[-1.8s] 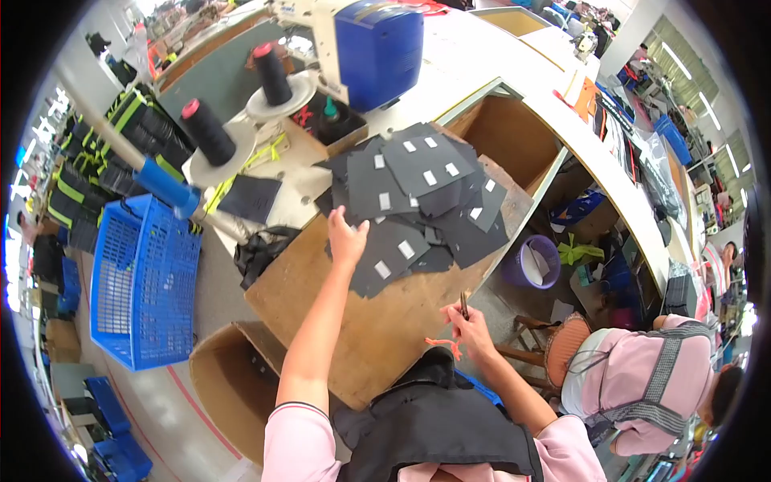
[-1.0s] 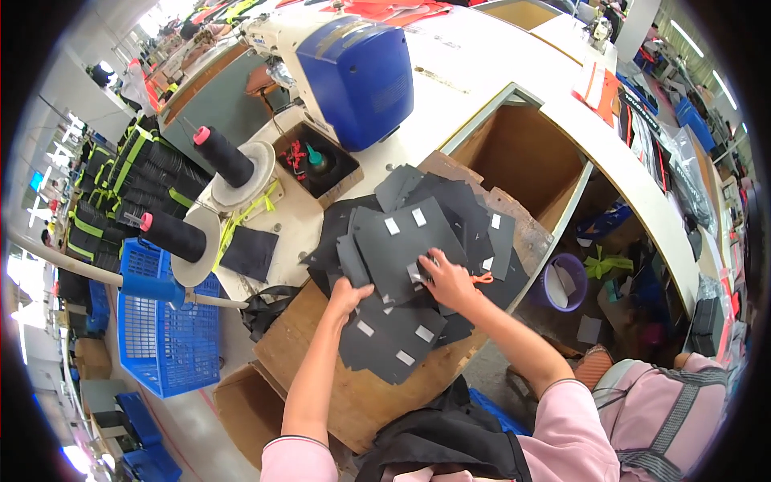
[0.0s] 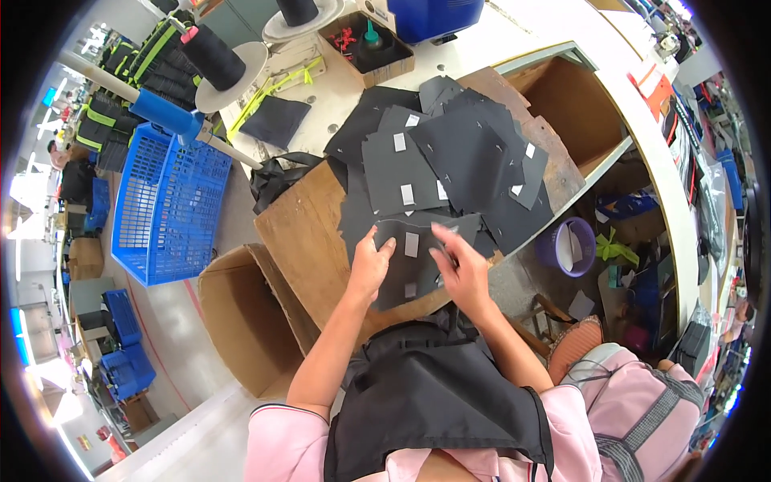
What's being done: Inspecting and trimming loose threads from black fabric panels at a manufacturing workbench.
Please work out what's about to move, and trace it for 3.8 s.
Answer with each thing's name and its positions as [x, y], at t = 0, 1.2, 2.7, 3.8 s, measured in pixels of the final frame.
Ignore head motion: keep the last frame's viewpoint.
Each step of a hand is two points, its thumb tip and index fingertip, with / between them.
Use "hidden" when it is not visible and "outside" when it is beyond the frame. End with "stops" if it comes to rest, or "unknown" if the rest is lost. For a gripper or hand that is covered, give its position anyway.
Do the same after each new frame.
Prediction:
thread snips with orange cord: [447, 251] [449, 297] [478, 350] [449, 297]
black fabric panel with white patches: [410, 257] [415, 313] [451, 358] [414, 315]
left hand: [396, 238]/[394, 226] [417, 276]/[409, 267] [460, 315]/[457, 314] [418, 280]/[417, 274]
right hand: [433, 253]/[433, 237] [451, 304]/[457, 286] [469, 352]/[486, 344] [443, 302]/[451, 289]

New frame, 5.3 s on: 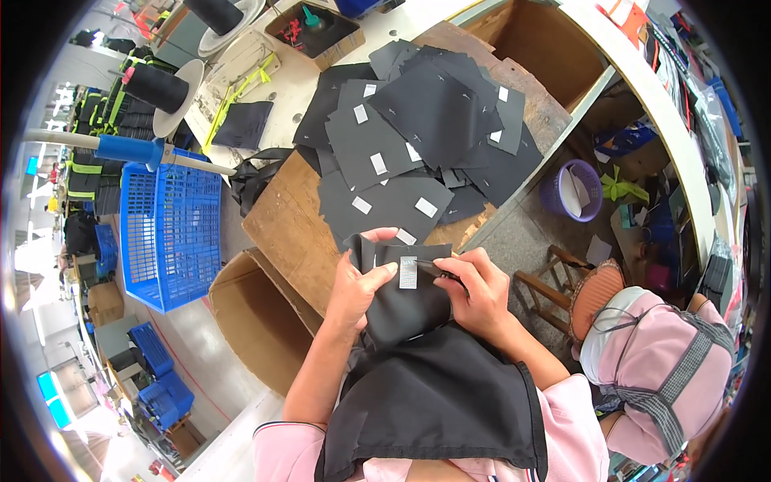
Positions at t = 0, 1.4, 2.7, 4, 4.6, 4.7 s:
thread snips with orange cord: [438, 270] [514, 249] [488, 284] [448, 264] [441, 255] [440, 262]
black fabric panel with white patches: [404, 293] [494, 303] [454, 314] [400, 281] [398, 285] [397, 288]
left hand: [394, 267]/[394, 233] [473, 258]/[475, 219] [458, 273]/[458, 235] [417, 258]/[414, 234] [418, 266]/[409, 236] [420, 265]/[410, 237]
right hand: [440, 279]/[442, 262] [501, 247]/[512, 241] [487, 295]/[498, 280] [444, 273]/[448, 249] [438, 264]/[440, 244] [441, 265]/[444, 247]

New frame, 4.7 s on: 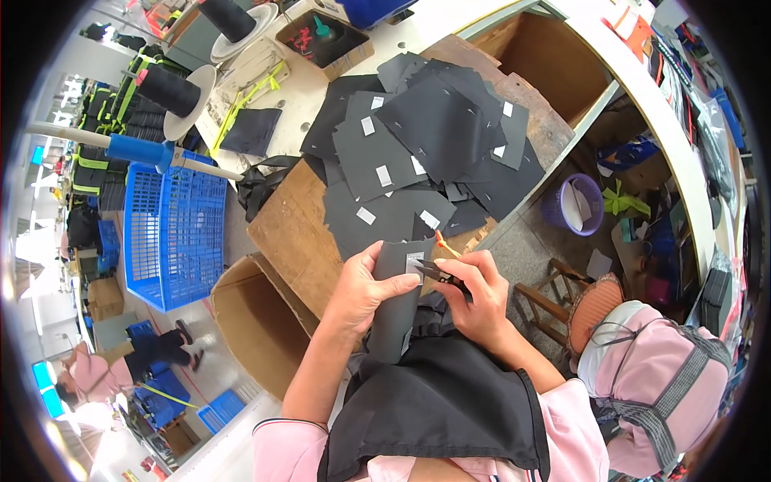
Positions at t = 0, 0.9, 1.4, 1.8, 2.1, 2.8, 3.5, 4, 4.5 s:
thread snips with orange cord: [438, 275] [454, 252] [446, 274] [438, 273] [448, 277] [448, 259] [479, 228] [449, 267] [443, 271]
black fabric panel with white patches: [396, 299] [429, 299] [416, 286] [419, 297] [420, 297] [314, 261] [309, 254] stops
black fabric panel with white patches: [392, 217] [392, 217] [392, 217] [392, 217] [392, 217] [392, 217] [427, 237] [401, 280] [396, 291]
left hand: [419, 277]/[410, 250] [403, 260]/[407, 250] [402, 268]/[404, 256] [405, 279]/[408, 263] [408, 281]/[411, 265] [291, 258]/[284, 248] [335, 219]/[300, 193] [400, 243]/[407, 249] [399, 258]/[407, 260]
right hand: [439, 277]/[442, 260] [435, 266]/[441, 259] [444, 280]/[447, 260] [442, 278]/[440, 260] [446, 282]/[446, 266] [438, 261]/[448, 249] [465, 227]/[469, 223] [438, 275]/[447, 246] [441, 278]/[444, 262]

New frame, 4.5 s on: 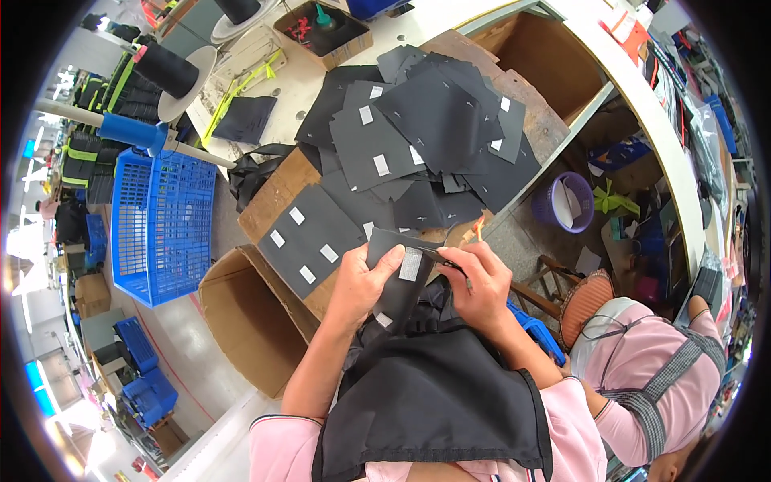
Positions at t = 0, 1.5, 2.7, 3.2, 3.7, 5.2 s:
thread snips with orange cord: [445, 260] [461, 255] [455, 237] [469, 257] [448, 229] [457, 249]
black fabric panel with white patches: [398, 280] [413, 289] [418, 274] [392, 232] [426, 271] [396, 287]
left hand: [401, 246]/[408, 249] [389, 242]/[397, 248] [400, 257]/[405, 251] [355, 220]/[356, 210] [426, 272]/[406, 212] [395, 260]/[398, 251]
right hand: [442, 268]/[447, 251] [443, 267]/[446, 257] [439, 251]/[446, 226] [450, 264]/[448, 260] [424, 247]/[426, 242] [444, 261]/[447, 233]

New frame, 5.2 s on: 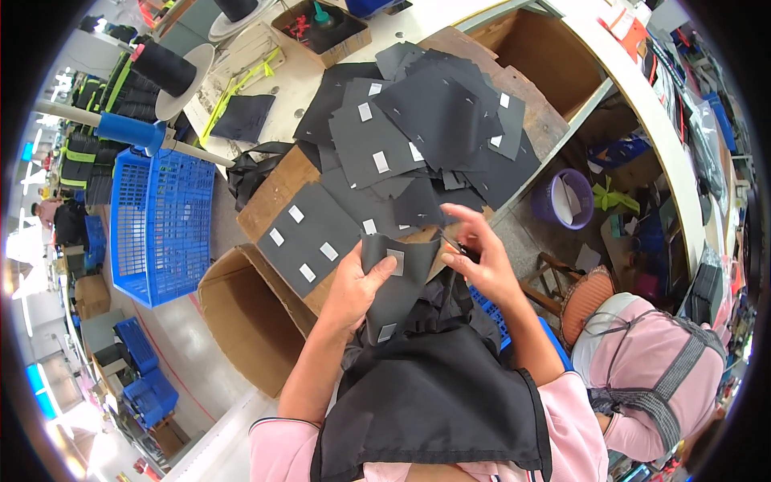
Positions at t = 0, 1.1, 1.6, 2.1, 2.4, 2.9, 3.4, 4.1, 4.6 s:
thread snips with orange cord: [458, 246] [444, 259] [446, 260] [440, 258] [444, 265] [425, 204] [403, 148] [410, 267] [403, 235]
black fabric panel with white patches: [396, 284] [410, 281] [409, 281] [407, 282] [385, 280] [323, 251] [275, 252] stops
black fabric panel with white patches: [375, 143] [375, 143] [375, 143] [375, 143] [375, 143] [375, 143] [356, 138] [360, 250] [349, 292]
black fabric panel with stitch marks: [430, 118] [430, 118] [430, 118] [430, 118] [430, 118] [430, 118] [430, 118] [410, 174] [411, 241]
left hand: [395, 257]/[398, 248] [406, 262]/[401, 233] [409, 262]/[403, 232] [410, 265]/[405, 234] [386, 264]/[376, 234] [285, 256]/[260, 243] [343, 217]/[334, 201] [347, 201]/[352, 189] [366, 235]/[363, 222]
right hand: [445, 258]/[447, 229] [447, 270]/[446, 247] [452, 271]/[452, 252] [454, 268]/[449, 249] [442, 275]/[442, 255] [423, 209]/[429, 186] [398, 156]/[408, 158] [415, 261]/[398, 255] [393, 244]/[374, 211]

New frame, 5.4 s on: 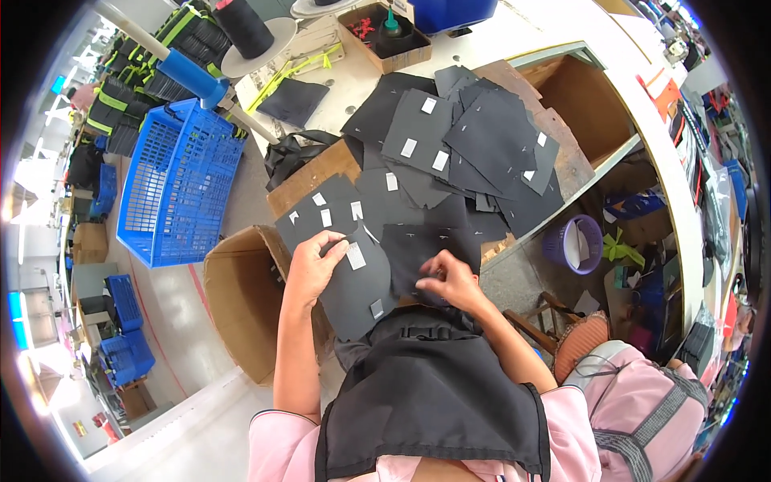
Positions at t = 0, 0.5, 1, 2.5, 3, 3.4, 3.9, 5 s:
thread snips with orange cord: [431, 275] [439, 239] [468, 237] [450, 288] [445, 291] [461, 267] [469, 256] [449, 284]
black fabric panel with white patches: [358, 283] [330, 278] [379, 289] [395, 291] [394, 293] [400, 294] [419, 301] [398, 244]
black fabric panel with stitch marks: [429, 253] [427, 267] [450, 194] stops
left hand: [347, 244]/[346, 242] [329, 251]/[327, 248] [392, 248]/[395, 253] [413, 268]/[414, 239] [414, 269]/[416, 241] [410, 274]/[420, 252] [433, 273]/[431, 263] [374, 216]/[380, 208]
right hand: [419, 285]/[435, 273] [445, 245]/[449, 224] [456, 241]/[466, 223] [446, 295]/[451, 277] [444, 295]/[448, 280] [462, 278]/[464, 254] [447, 267]/[450, 268] [443, 274]/[432, 282]

